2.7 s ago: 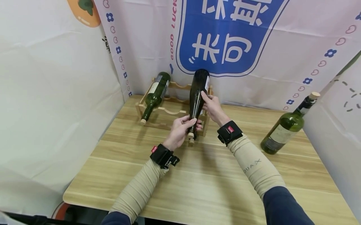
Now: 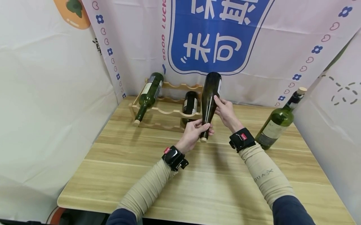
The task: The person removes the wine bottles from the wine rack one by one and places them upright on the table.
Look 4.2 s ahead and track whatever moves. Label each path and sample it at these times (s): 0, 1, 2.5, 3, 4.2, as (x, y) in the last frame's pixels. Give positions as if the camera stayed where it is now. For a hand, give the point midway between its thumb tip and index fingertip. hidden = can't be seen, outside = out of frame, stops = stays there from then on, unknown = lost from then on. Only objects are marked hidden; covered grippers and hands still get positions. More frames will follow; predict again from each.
tall dark olive tapered wine bottle: (210, 100) (214, 101) (220, 103) (222, 104) (225, 106)
left hand: (205, 123) (209, 125) (215, 127) (216, 128) (220, 130)
right hand: (209, 97) (213, 100) (219, 102) (220, 103) (224, 104)

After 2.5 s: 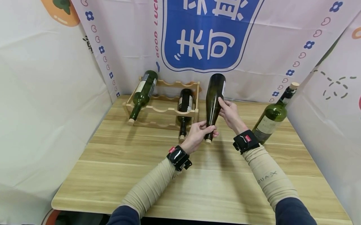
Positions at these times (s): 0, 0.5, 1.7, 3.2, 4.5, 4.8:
tall dark olive tapered wine bottle: (214, 101) (216, 101) (220, 103) (223, 104) (226, 102) (228, 102)
left hand: (210, 125) (211, 125) (215, 127) (219, 128) (219, 117) (211, 116)
right hand: (213, 100) (214, 100) (218, 101) (222, 103) (217, 107) (221, 102)

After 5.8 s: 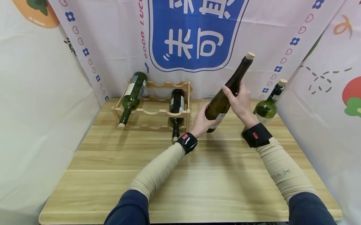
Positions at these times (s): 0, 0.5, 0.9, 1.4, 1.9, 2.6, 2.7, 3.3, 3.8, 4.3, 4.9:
tall dark olive tapered wine bottle: (226, 98) (225, 102) (232, 104) (240, 106) (247, 109) (254, 113) (255, 114) (264, 118) (267, 119) (269, 120) (270, 122)
left hand: (212, 111) (214, 115) (219, 117) (225, 119) (232, 121) (240, 125) (241, 126) (249, 129) (253, 132) (255, 132) (258, 134)
right hand: (222, 85) (223, 88) (229, 90) (238, 92) (246, 95) (256, 98) (257, 99) (266, 102) (269, 103) stops

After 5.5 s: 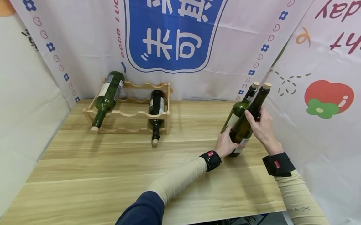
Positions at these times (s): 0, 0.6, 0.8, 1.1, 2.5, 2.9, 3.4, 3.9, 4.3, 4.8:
left hand: (234, 135) (234, 136) (234, 136) (233, 137) (196, 133) (182, 131) (163, 130) (150, 130) (144, 130) (137, 131)
right hand: (245, 109) (246, 112) (246, 113) (245, 116) (207, 138) (198, 135) (183, 132) (171, 130) (166, 129) (159, 126)

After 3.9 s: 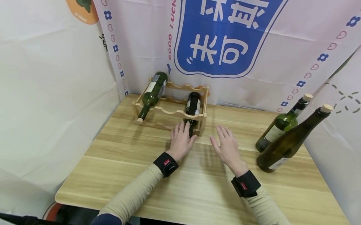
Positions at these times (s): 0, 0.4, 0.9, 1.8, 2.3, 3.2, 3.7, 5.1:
left hand: (187, 128) (182, 128) (175, 127) (152, 124) (137, 123) (142, 108) stops
right hand: (208, 131) (203, 129) (197, 126) (190, 122) (190, 123) (191, 124) (188, 119) (158, 93)

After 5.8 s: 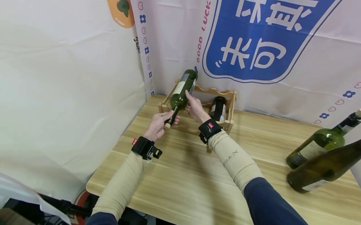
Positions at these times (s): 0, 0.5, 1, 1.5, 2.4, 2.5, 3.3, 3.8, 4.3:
green wine bottle with white and blue label: (182, 94) (187, 94) (195, 96) (203, 98) (217, 99) (218, 99) (232, 99) (240, 101) (245, 103)
left hand: (170, 112) (177, 114) (187, 117) (196, 120) (211, 121) (212, 121) (226, 121) (235, 123) (239, 125)
right hand: (182, 93) (184, 92) (192, 94) (200, 96) (214, 96) (215, 96) (229, 97) (237, 98) (241, 101)

